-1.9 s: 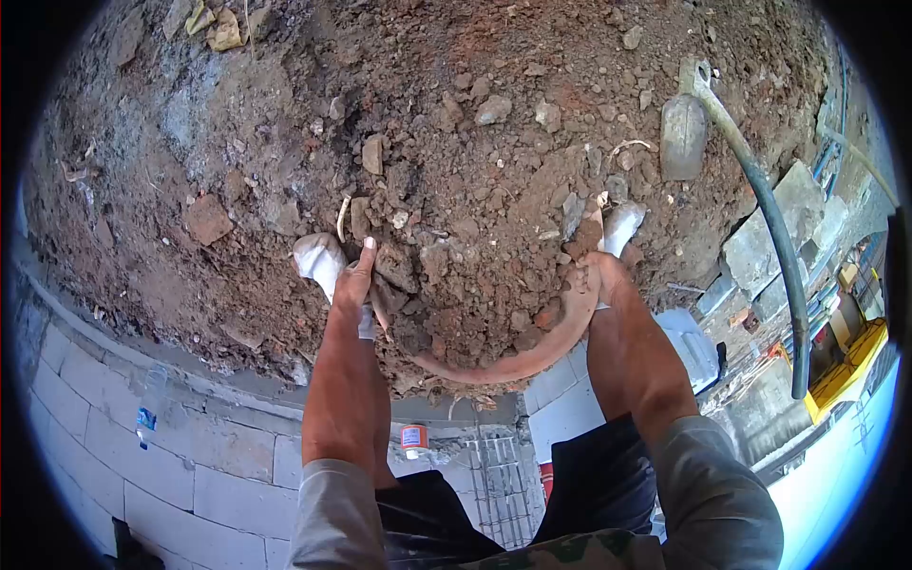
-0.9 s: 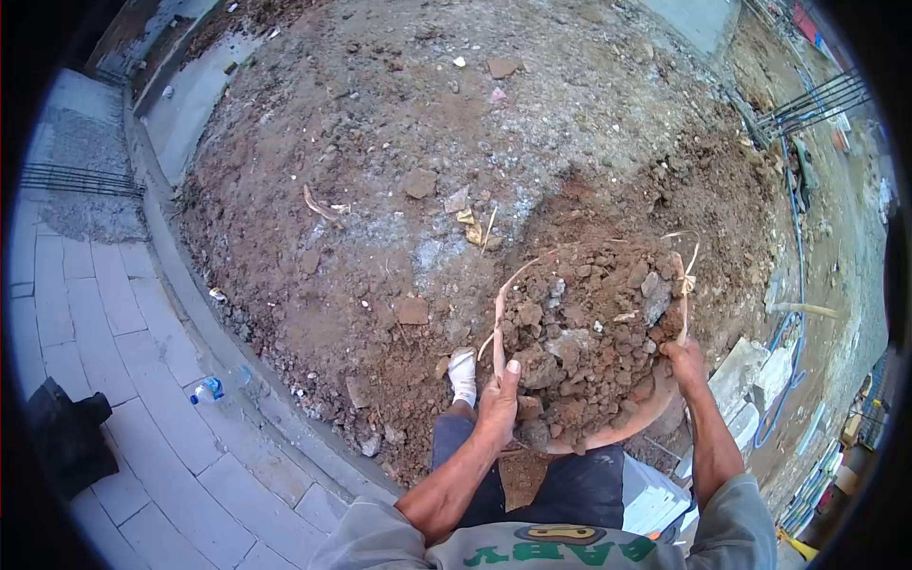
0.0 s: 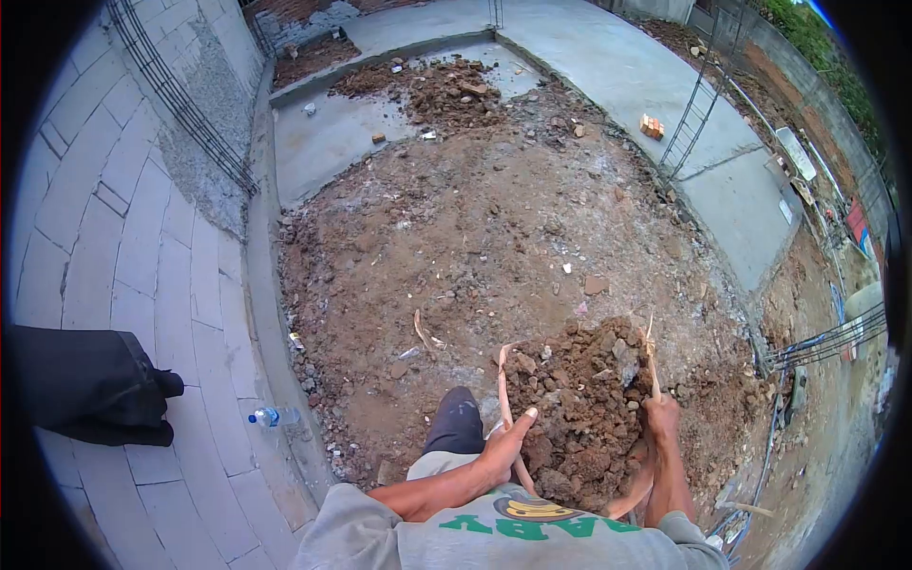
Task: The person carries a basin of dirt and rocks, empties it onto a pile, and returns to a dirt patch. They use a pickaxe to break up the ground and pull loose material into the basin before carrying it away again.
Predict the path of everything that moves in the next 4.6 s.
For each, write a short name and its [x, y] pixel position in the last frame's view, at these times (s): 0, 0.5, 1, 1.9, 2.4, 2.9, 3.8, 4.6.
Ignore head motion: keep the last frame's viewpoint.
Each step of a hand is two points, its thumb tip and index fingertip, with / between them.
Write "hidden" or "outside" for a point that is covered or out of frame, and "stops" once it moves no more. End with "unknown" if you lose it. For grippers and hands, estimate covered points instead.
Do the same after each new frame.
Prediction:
orange plastic scoop basin: [580, 413] [588, 256] [607, 162] [540, 26] [536, 55] [540, 56] [565, 114] [621, 174]
left hand: [528, 415]/[531, 425] [536, 232]/[537, 260] [572, 134]/[565, 159] [503, 14]/[512, 23] [507, 43]/[507, 48] [518, 44]/[515, 49] [580, 96]/[585, 103] [653, 168]/[649, 170]
right hand: [649, 402]/[651, 405] [655, 268]/[657, 277] [651, 178]/[652, 185] [574, 27]/[573, 29] [574, 66]/[571, 68] [583, 69]/[575, 69] [551, 142]/[554, 147] [585, 185]/[581, 195]

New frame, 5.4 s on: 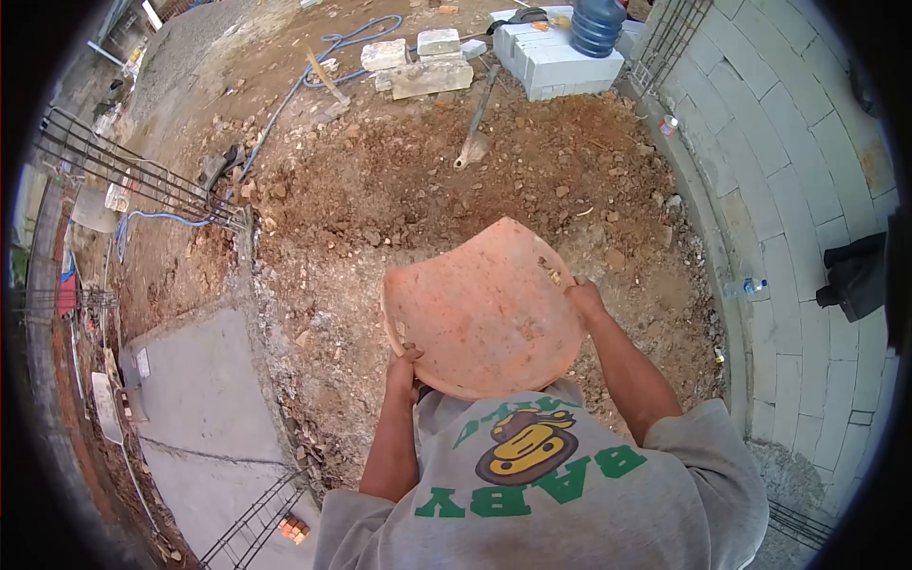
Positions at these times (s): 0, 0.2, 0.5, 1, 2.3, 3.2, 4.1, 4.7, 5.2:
orange plastic scoop basin: [482, 313] [479, 269] [455, 195] [406, 168] [429, 186] [430, 182] [411, 181] stops
hoe with blue-grey metal handle: [480, 111] [480, 111] [480, 111] [480, 111] [452, 112] [376, 142] [301, 147] [329, 164] [289, 130]
left hand: [420, 351]/[415, 344] [420, 295]/[415, 290] [393, 206]/[393, 205] [357, 177]/[352, 185] [422, 203]/[415, 211] [428, 203]/[420, 221] [342, 150]/[346, 158] [375, 152]/[380, 155] [341, 140]/[343, 144]
right hand: [566, 292]/[562, 284] [556, 249]/[554, 244] [532, 172]/[533, 171] [465, 130]/[467, 133] [461, 110]/[466, 105] [378, 149]/[381, 146] [300, 153]/[301, 154] [335, 170]/[336, 170] [285, 139]/[288, 139]

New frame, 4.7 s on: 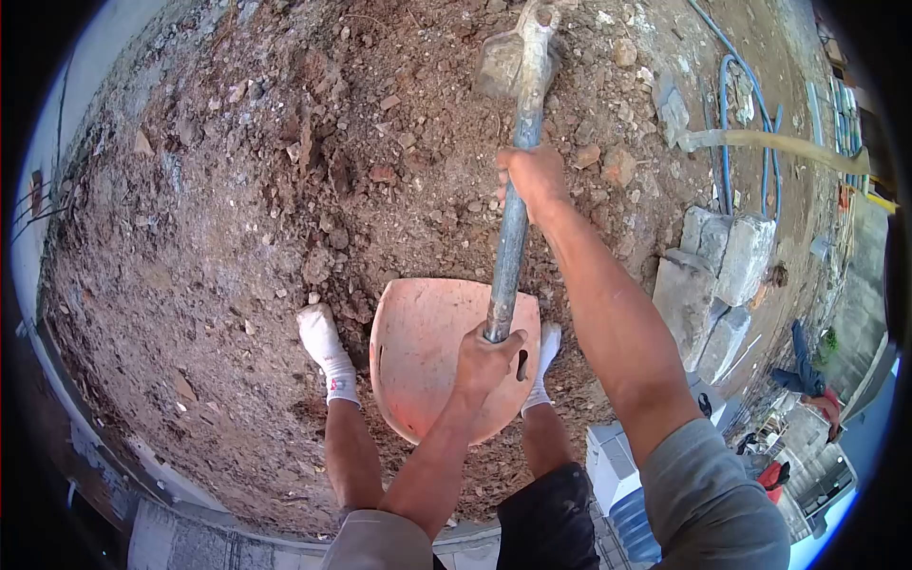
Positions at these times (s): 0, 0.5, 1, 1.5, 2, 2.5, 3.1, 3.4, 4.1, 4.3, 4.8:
hoe with blue-grey metal handle: [524, 150] [740, 63] [562, 247] [523, 56] [491, 268] [528, 1] [493, 218] [550, 314] [342, 196] [425, 223] [511, 301]
left hand: [524, 341]/[511, 351] [595, 269]/[577, 266] [516, 421]/[507, 414] [494, 260]/[476, 252] [497, 439]/[483, 432] [493, 248]/[471, 246] [492, 406]/[475, 406] [520, 477]/[507, 469] [456, 367]/[451, 377] [484, 395]/[470, 401] [501, 456]/[489, 455]
right hand: [500, 171]/[502, 172] [691, 21]/[688, 34] [515, 281]/[526, 277] [505, 56]/[506, 58] [462, 304]/[468, 303] [508, 2]/[510, 10] [465, 248]/[469, 253] [501, 371]/[510, 367] [342, 210]/[349, 211] [414, 239]/[417, 242] [458, 389]/[465, 379]

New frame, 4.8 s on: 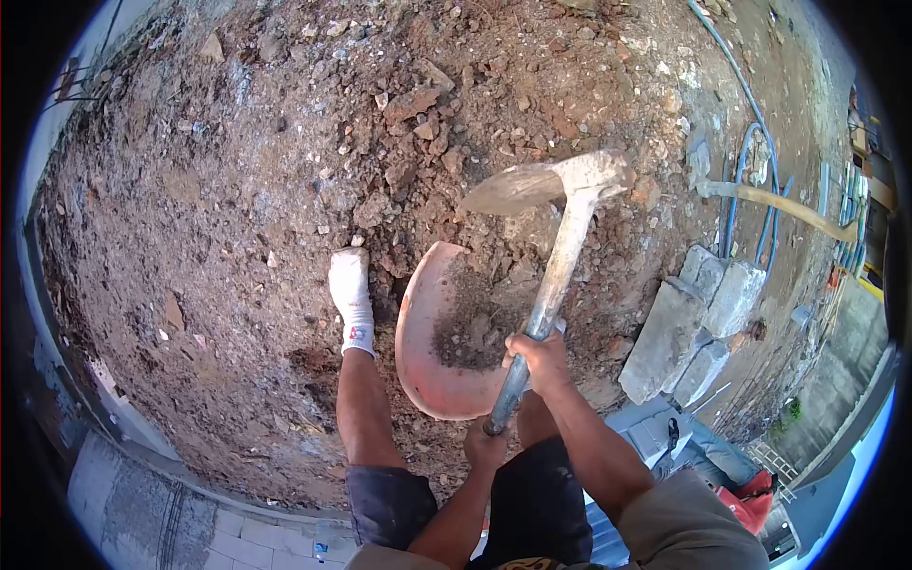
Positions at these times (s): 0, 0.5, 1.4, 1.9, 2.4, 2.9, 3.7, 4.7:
hoe with blue-grey metal handle: [556, 278] [477, 183] [556, 264] [533, 170] [529, 301] [671, 230] [635, 207] [747, 160]
left hand: [509, 426]/[496, 424] [478, 348]/[461, 346] [516, 418]/[503, 416] [490, 310]/[472, 308] [494, 439]/[476, 436] [590, 368]/[576, 356] [583, 323]/[566, 322] [635, 246]/[621, 235]
right hand: [510, 340]/[516, 332] [453, 200]/[456, 203] [523, 316]/[529, 312] [509, 171]/[509, 173] [506, 321]/[506, 325] [655, 261]/[658, 258] [619, 209]/[617, 211] [738, 146]/[733, 149]

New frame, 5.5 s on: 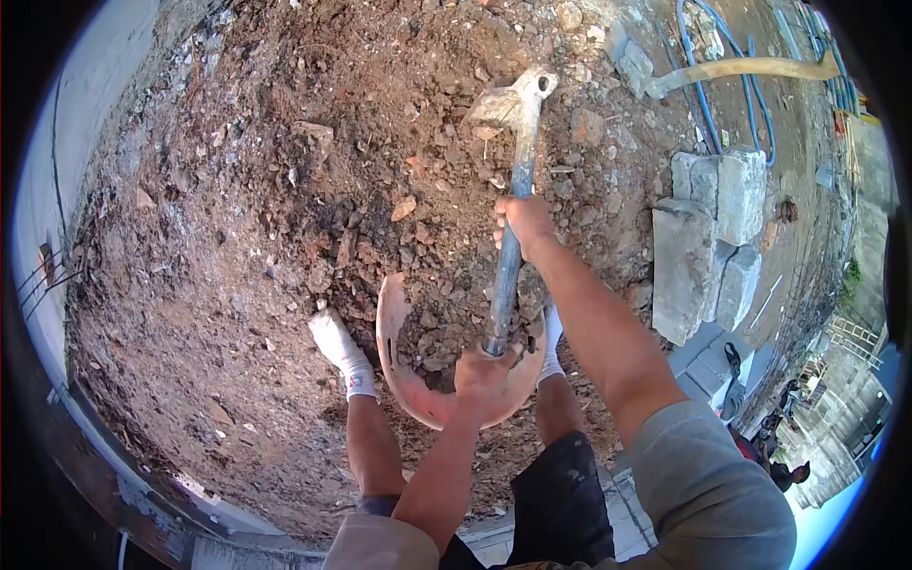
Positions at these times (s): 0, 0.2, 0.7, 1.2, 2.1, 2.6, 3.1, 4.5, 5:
hoe with blue-grey metal handle: [522, 188] [517, 318] [676, 179] [610, 218] [723, 258] [656, 208] [571, 251] [644, 218] [530, 318]
left hand: [516, 351]/[494, 358] [521, 458]/[505, 459] [604, 326]/[586, 316] [551, 355]/[530, 353] [614, 359]/[604, 349] [599, 315]/[582, 310] [530, 389]/[515, 390] [605, 333]/[586, 332] [510, 474]/[491, 475]
right hand: [495, 208]/[497, 213] [497, 354]/[503, 351] [654, 197]/[655, 202] [586, 228]/[584, 234] [701, 274]/[702, 280] [642, 206]/[638, 211] [563, 268]/[563, 273] [624, 217]/[622, 221] [520, 352]/[522, 356]

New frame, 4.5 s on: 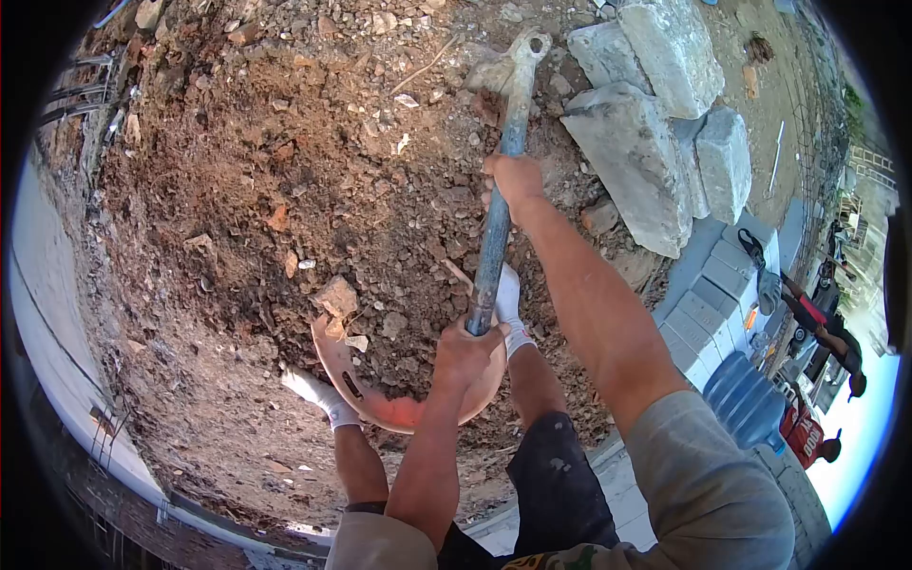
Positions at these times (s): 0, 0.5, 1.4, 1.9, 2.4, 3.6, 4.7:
hoe with blue-grey metal handle: [510, 154] [434, 323] [537, 199] [498, 336] [584, 101] [458, 161] [439, 295]
left hand: [502, 327]/[486, 328] [477, 476]/[464, 476] [541, 357]/[518, 353] [475, 477]/[457, 471] [503, 317]/[484, 300] [474, 376]/[459, 361] [470, 446]/[460, 444]
right hand: [484, 166]/[487, 170] [417, 373]/[426, 373] [513, 215]/[517, 217] [464, 390]/[468, 387] [474, 142]/[502, 136] [381, 265]/[402, 256] [395, 368]/[406, 362]

